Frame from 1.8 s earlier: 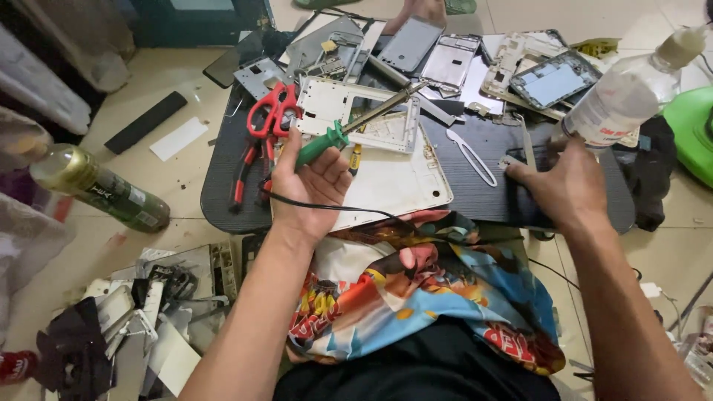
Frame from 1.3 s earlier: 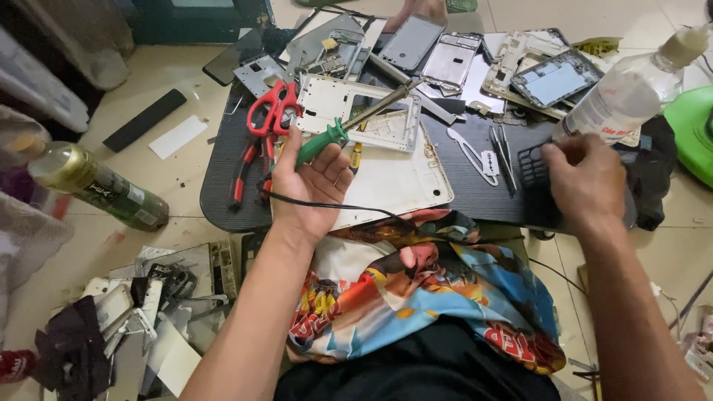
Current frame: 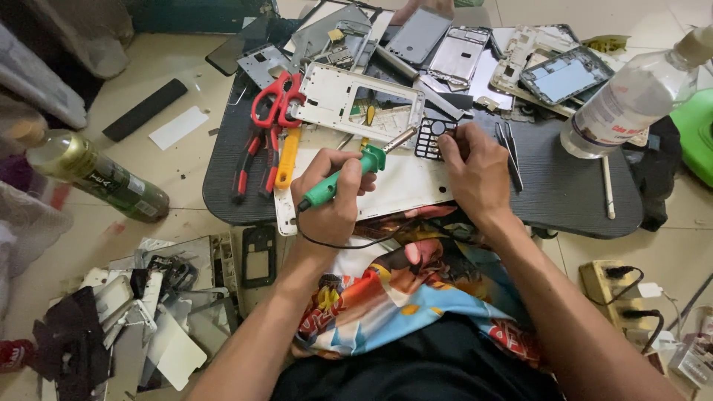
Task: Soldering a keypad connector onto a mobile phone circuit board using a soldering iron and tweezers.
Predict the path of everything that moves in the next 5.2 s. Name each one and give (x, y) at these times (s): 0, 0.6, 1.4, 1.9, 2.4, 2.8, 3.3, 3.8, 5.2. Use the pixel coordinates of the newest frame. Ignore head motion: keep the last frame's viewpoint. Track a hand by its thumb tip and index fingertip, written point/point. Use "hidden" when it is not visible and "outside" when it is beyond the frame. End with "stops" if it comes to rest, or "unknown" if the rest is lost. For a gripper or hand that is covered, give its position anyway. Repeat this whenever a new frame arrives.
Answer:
green-handled soldering iron: (372, 159) (375, 162) (373, 163) (374, 165) (370, 160) (369, 162) (348, 154) (344, 166) (353, 169)
black keypad grid frame: (435, 139) (433, 142) (432, 141) (433, 141) (432, 140) (433, 141) (448, 144) (440, 173) (439, 174)
left hand: (356, 158)/(366, 161) (357, 159)/(367, 164) (354, 160)/(366, 168) (354, 159)/(365, 168) (352, 157)/(364, 164) (350, 157)/(361, 168) (305, 142)/(327, 154) (310, 148)/(331, 159) (324, 151)/(339, 162)
right hand: (444, 138)/(448, 144) (445, 139)/(448, 145) (444, 140)/(447, 144) (443, 140)/(447, 143) (442, 139)/(446, 143) (445, 138)/(445, 145) (465, 135)/(460, 129) (455, 158)/(448, 152) (454, 155)/(453, 153)

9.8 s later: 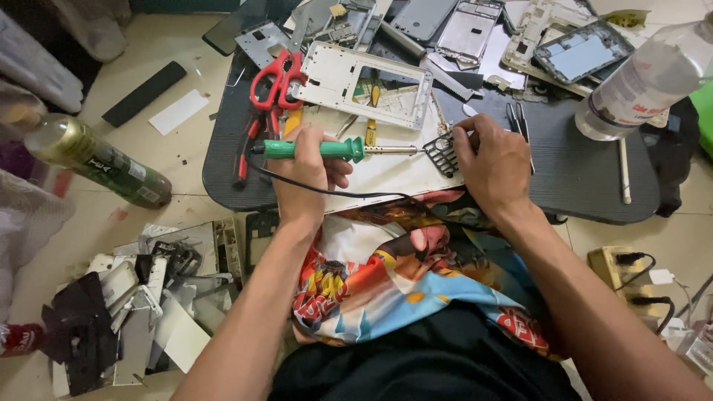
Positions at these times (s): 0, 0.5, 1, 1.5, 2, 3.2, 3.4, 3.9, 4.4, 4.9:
green-handled soldering iron: (354, 149) (348, 145) (338, 128) (346, 137) (345, 141) stops
black keypad grid frame: (443, 154) (444, 151) (451, 121) (440, 135) stops
left hand: (320, 129)/(338, 141) (313, 129)/(332, 143) (295, 113)/(314, 131) (309, 123)/(325, 132) (312, 128)/(327, 136) stops
right hand: (460, 131)/(460, 127) (460, 130)/(459, 128) (471, 124)/(474, 103) (477, 137)/(456, 133) (433, 149)/(450, 117) (434, 152)/(444, 123) stops

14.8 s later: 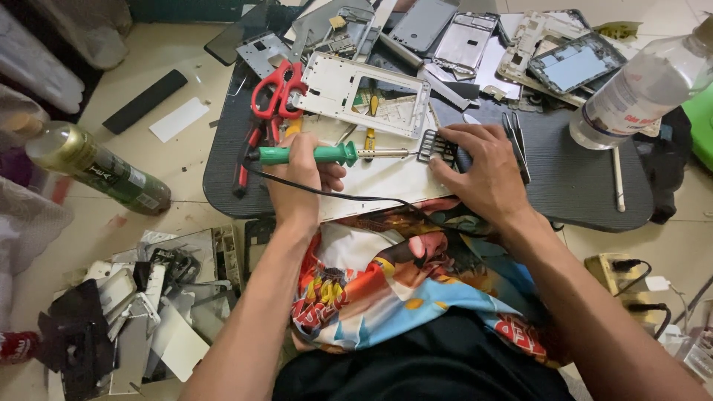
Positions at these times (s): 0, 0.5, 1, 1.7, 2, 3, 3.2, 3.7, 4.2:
green-handled soldering iron: (346, 154) (347, 154) (346, 154) (333, 134) (413, 118) (442, 141) (443, 140) (431, 130) (442, 140)
black keypad grid frame: (437, 148) (437, 147) (437, 147) (452, 139) (492, 136) (507, 136) (516, 138) (518, 137) (504, 138)
left hand: (315, 134)/(329, 149) (314, 136)/(328, 152) (314, 141)/(330, 154) (293, 123)/(313, 138) (433, 142)/(425, 118) (418, 155)/(457, 149) (418, 153)/(457, 147) (423, 159)/(433, 139) (439, 149)/(417, 141)
right hand: (431, 161)/(438, 132) (430, 160)/(438, 131) (430, 161)/(438, 131) (448, 154)/(462, 115) (507, 141)/(508, 126) (528, 138)/(523, 135) (535, 138)/(533, 136) (537, 137)/(538, 134) (521, 137)/(525, 132)

